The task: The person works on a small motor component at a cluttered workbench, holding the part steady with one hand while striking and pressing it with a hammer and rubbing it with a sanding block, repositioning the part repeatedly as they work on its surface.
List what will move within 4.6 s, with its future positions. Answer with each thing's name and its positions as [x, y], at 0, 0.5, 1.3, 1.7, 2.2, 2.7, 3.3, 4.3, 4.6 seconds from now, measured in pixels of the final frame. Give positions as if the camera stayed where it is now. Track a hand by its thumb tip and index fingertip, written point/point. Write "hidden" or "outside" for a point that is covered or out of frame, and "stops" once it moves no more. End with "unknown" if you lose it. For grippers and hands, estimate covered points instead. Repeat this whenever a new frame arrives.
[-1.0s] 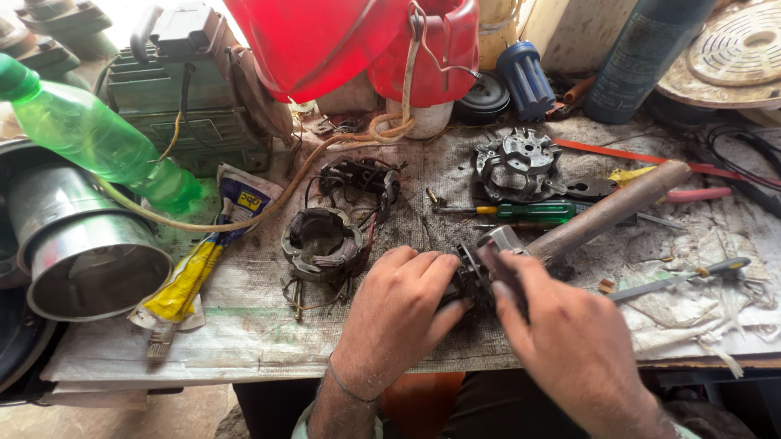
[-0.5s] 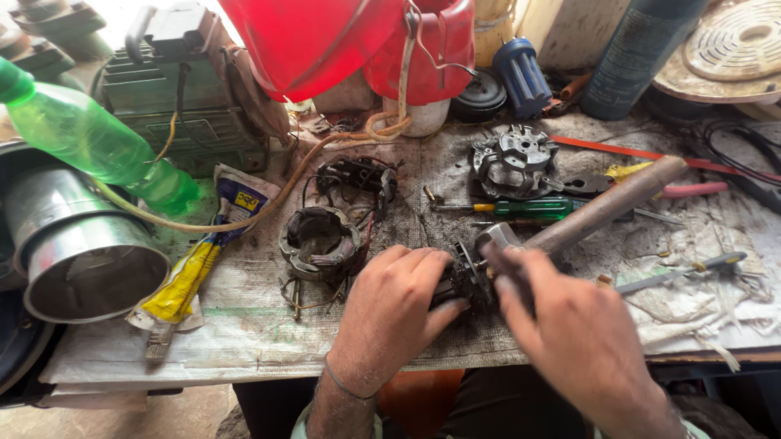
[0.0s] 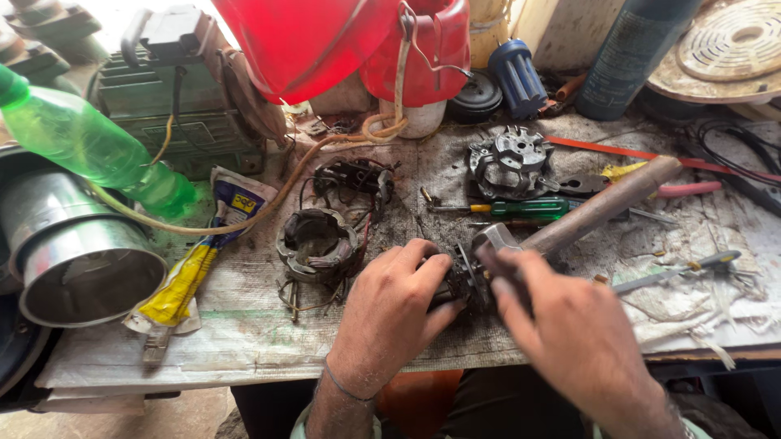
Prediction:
dark brown sanding block: [503, 271] [500, 271] [512, 258] [492, 280] [491, 280] [490, 276] [510, 257] [509, 265] [495, 279]

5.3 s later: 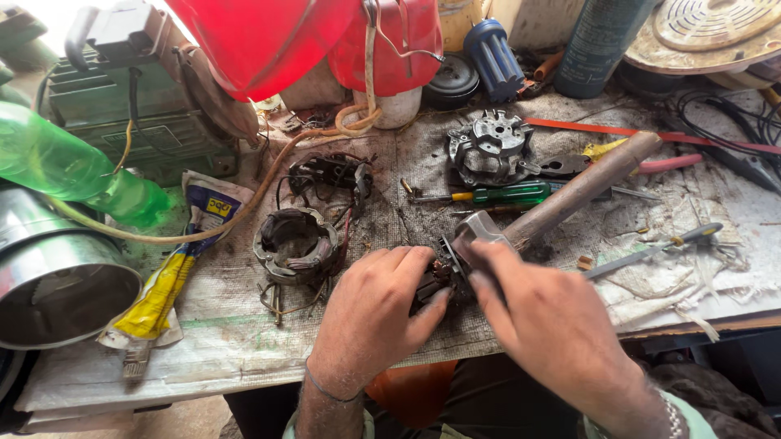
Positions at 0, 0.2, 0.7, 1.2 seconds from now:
dark brown sanding block: [477, 263] [495, 244] [487, 265] [491, 265]
left hand: [446, 300]/[429, 261] [446, 312]/[428, 266] [445, 305]/[427, 263] [453, 315]/[426, 283]
right hand: [480, 271]/[483, 238] [487, 267]/[492, 229] [485, 274]/[491, 237] [495, 272]/[507, 244]

